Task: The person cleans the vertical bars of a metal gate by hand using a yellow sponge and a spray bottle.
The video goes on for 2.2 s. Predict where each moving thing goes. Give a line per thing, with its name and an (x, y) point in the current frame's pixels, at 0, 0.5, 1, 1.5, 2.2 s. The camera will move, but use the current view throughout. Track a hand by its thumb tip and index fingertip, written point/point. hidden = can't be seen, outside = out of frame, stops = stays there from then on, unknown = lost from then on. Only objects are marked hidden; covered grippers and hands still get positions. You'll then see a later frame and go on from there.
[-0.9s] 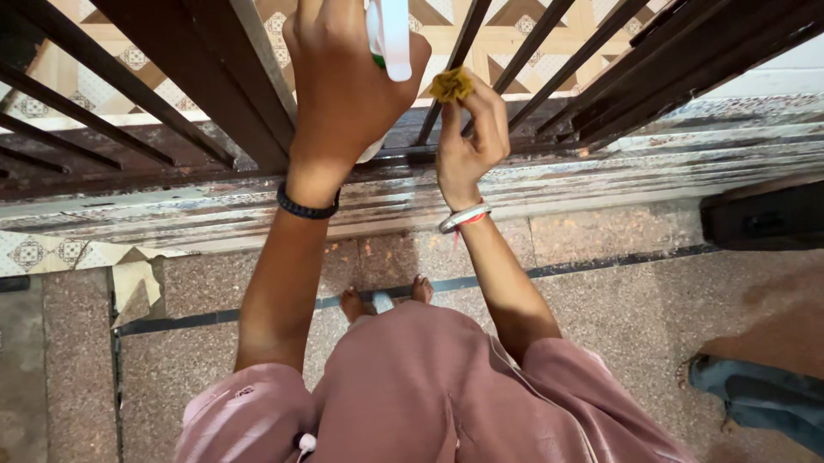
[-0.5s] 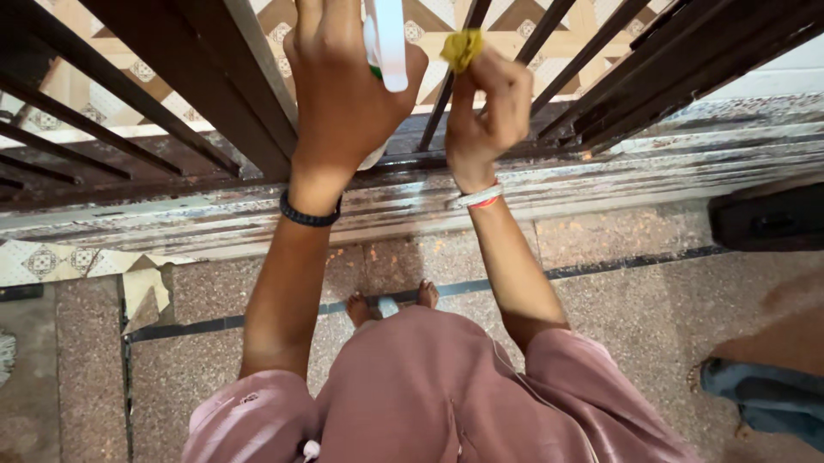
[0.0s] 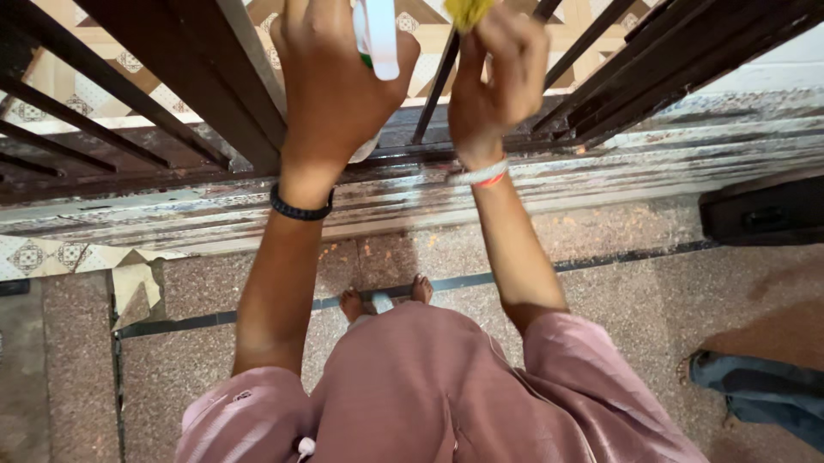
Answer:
yellow sponge: (467, 12) (473, 6) (472, 7) (453, 20) outside
right hand: (469, 24)/(485, 16) (478, 7)/(491, 1) (473, 21)/(481, 10) (462, 31)/(464, 15) (472, 8)/outside

